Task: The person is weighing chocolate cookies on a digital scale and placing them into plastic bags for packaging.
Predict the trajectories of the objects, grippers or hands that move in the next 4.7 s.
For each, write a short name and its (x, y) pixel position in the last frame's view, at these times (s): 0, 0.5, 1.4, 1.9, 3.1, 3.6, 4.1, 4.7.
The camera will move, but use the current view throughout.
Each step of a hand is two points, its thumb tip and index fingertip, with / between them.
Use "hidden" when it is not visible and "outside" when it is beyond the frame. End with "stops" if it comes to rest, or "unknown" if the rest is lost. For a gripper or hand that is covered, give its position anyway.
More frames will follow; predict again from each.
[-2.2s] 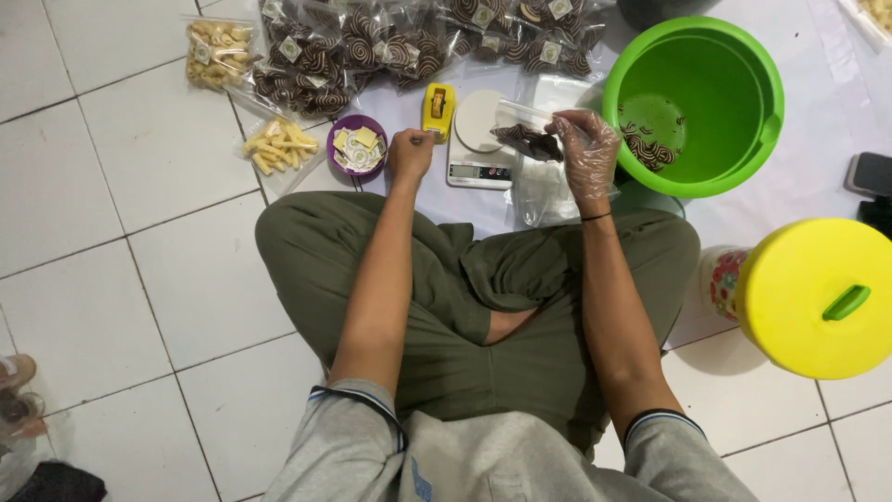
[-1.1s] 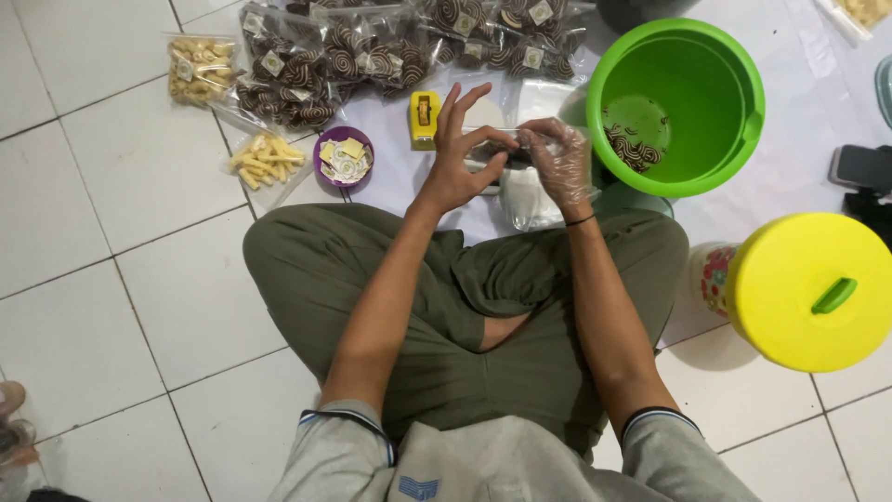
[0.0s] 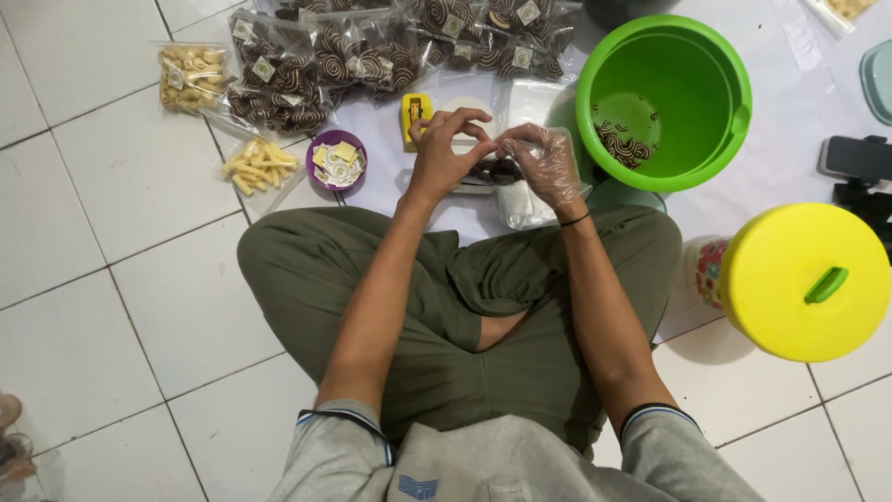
filled clear bag of chocolate cookies: (491, 163) (493, 163) (489, 163) (483, 143) (459, 32) stops
left hand: (497, 145)/(490, 120) (498, 141)/(489, 138) (500, 150)/(491, 146) (480, 105)/(473, 117) (447, 82)/(448, 72) (526, 218)/(534, 196) (522, 171)/(528, 177) (531, 190)/(532, 180)
right hand: (498, 143)/(494, 143) (497, 138)/(493, 139) (501, 136)/(504, 130) (500, 139)/(504, 126) (480, 42)/(488, 26) (545, 184)/(544, 180) (548, 163)/(557, 169) (550, 177)/(553, 176)

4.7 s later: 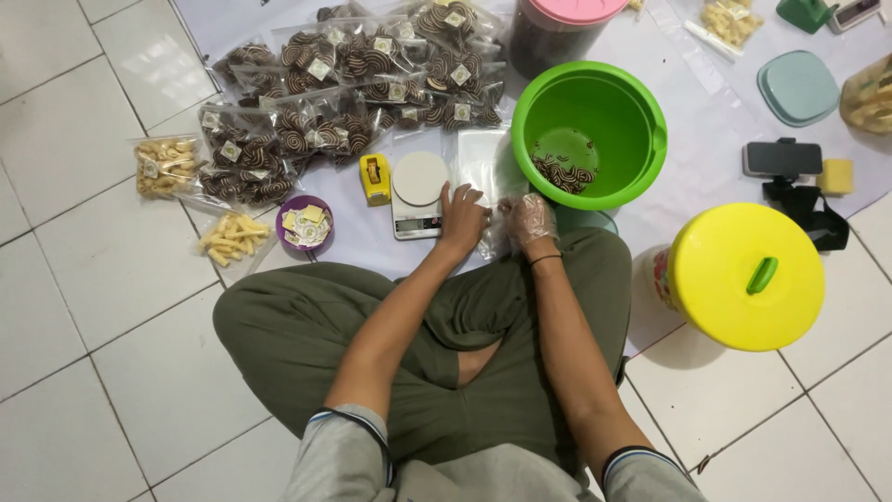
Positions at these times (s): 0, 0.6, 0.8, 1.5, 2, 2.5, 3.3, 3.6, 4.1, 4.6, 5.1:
clear plastic bag: (493, 226) (493, 224) (484, 217) (482, 207) (480, 214) (475, 213) (467, 219) (459, 227) (471, 220) (483, 216) (482, 215)
left hand: (488, 222)/(488, 214) (495, 216)/(494, 216) (479, 189)/(486, 189) (405, 161)/(434, 165) (457, 194)/(420, 139) (450, 194)/(447, 187) (447, 185)/(445, 186) (458, 188)/(458, 193) (448, 197)/(447, 188) (467, 211)/(475, 199) (455, 216)/(459, 191)
right hand: (501, 207)/(504, 206) (505, 213)/(510, 212) (505, 212)/(504, 205) (513, 166)/(513, 168) (500, 177)/(487, 181) (489, 178)/(494, 174) (464, 184)/(480, 174) (445, 205)/(456, 188) (471, 191)/(484, 158) (499, 177)/(494, 172) (507, 177)/(504, 158)

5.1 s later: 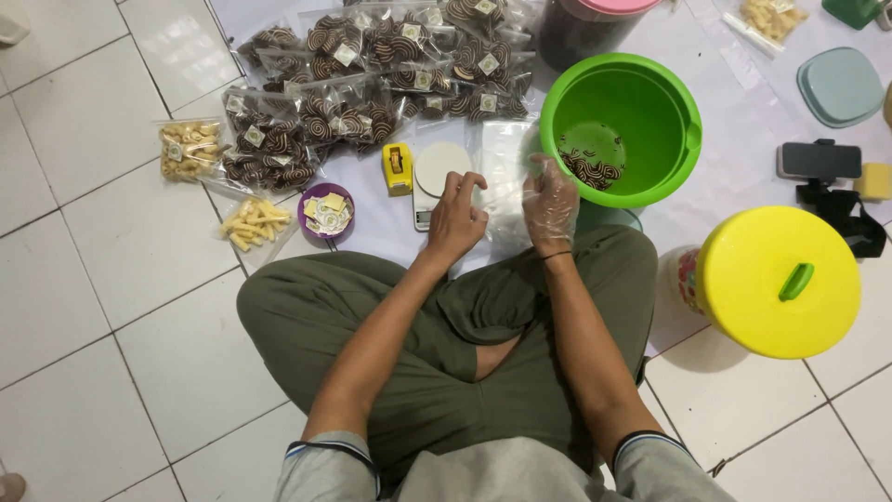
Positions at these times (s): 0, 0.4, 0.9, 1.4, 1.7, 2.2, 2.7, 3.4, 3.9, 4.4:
clear plastic bag: (505, 215) (504, 206) (502, 208) (517, 212) (529, 212) (531, 205) stops
left hand: (476, 215)/(482, 189) (477, 164)/(469, 145) (462, 164)/(474, 185) (500, 176)/(506, 168) (531, 188)/(523, 176) (515, 172)/(515, 165) (515, 177)/(528, 180) (516, 183)/(527, 154) (512, 179)/(521, 153) (509, 176)/(523, 153)
right hand: (532, 176)/(530, 157) (528, 174)/(531, 169) (527, 189)/(525, 164) (543, 203)/(539, 178) (563, 204)/(557, 184) (596, 162)/(597, 156) (558, 165)/(565, 162) (537, 209)/(559, 157) (571, 185)/(573, 164) (584, 187)/(588, 176)

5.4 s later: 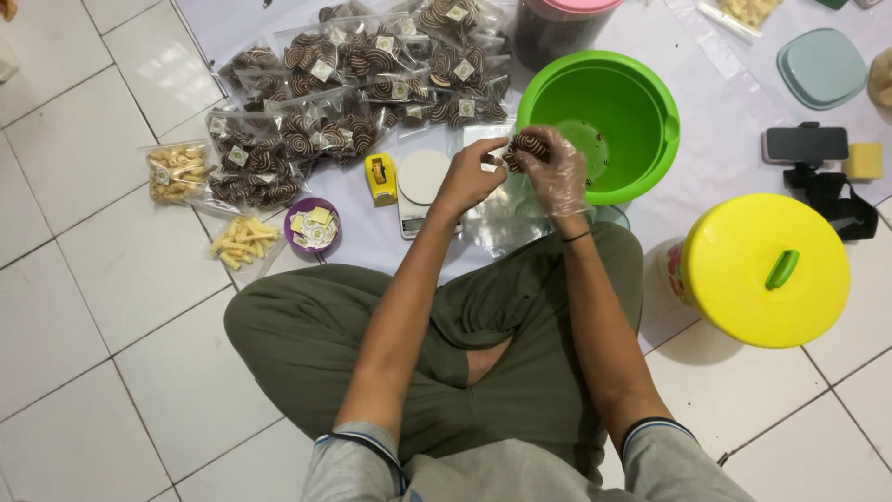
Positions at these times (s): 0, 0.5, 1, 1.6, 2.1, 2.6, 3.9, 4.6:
handful of chocolate swirl cookies: (525, 149) (509, 168) (500, 183) (499, 184) (501, 187) (502, 183) (496, 209) (495, 209)
right hand: (513, 153)/(520, 130) (518, 184)/(501, 162) (588, 138)/(578, 133) (559, 178)/(548, 177) (585, 165)/(583, 166) (550, 186)/(548, 179) (556, 165)/(563, 145) (524, 155)/(529, 150)

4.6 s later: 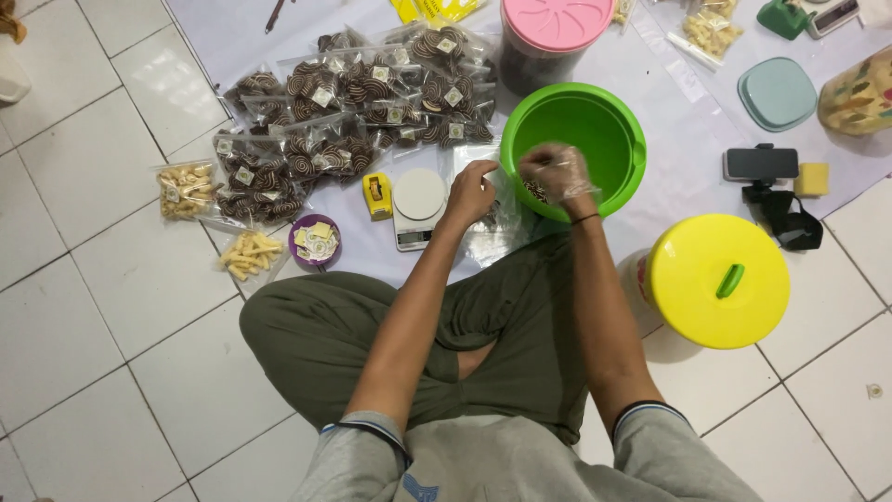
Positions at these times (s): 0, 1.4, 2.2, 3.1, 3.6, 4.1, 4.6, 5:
clear plastic bag: (498, 218) (504, 209) (498, 199) (503, 210) (501, 214) (511, 211) (526, 207) (517, 209)
green plastic bucket: (573, 152) (650, 146) (738, 165) stops
clear cookie jar: (545, 50) (545, 50) (540, 60) (571, 132) (585, 156) stops
round pink lid: (557, 15) (557, 15) (552, 17) (580, 100) (572, 125) (573, 128) (591, 125) (686, 136)
handful of chocolate swirl cookies: (489, 219) (490, 218) (489, 200) (505, 209) (498, 218) (503, 223) (508, 216) (513, 210)
left hand: (484, 185)/(498, 165) (481, 187)/(490, 163) (481, 168)/(491, 144) (490, 185)/(504, 157) (485, 193)/(499, 168) (497, 189)/(516, 160) (526, 179)/(544, 143) (507, 182)/(528, 155)
right hand: (516, 168)/(521, 163) (586, 169)/(568, 125) (543, 79)/(540, 84) (581, 143)/(584, 153) (582, 169)/(604, 174) (595, 172)/(612, 167) (618, 171)/(620, 167) (656, 171)/(662, 175)

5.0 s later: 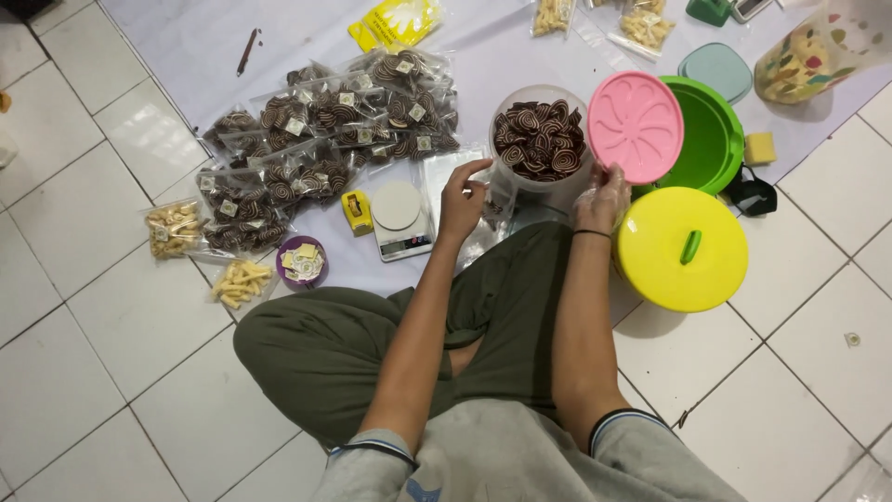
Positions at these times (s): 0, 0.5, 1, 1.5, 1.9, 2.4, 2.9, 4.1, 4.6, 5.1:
clear plastic bag: (489, 212) (479, 208) (467, 213) (466, 213) (468, 219) (472, 215) (478, 210) (480, 210) (476, 209) (474, 207)
round pink lid: (636, 127) (649, 145) stops
handful of chocolate swirl cookies: (486, 213) (481, 204) (462, 203) (459, 214) (460, 219) (462, 220) (472, 214) (476, 217) (473, 212) hidden
handful of chocolate swirl cookies: hidden hidden hidden hidden hidden hidden hidden (527, 149) (480, 170) (472, 187)
left hand: (477, 188)/(492, 161) (460, 192)/(475, 175) (459, 189)/(465, 173) (441, 195)/(450, 172) (450, 202)/(454, 174) (457, 200)/(457, 167) (466, 195)/(467, 157) (465, 191)/(468, 161) (460, 185)/(463, 151) (458, 188)/(465, 153)
right hand: (616, 162)/(622, 166) (583, 151)/(589, 147) (482, 184)/(484, 172) (485, 169)/(483, 153) (550, 166)/(573, 138) (560, 144)/(559, 137) (491, 178)/(490, 173) (522, 150)/(526, 148) (482, 171)/(486, 159) (479, 187)/(474, 169)

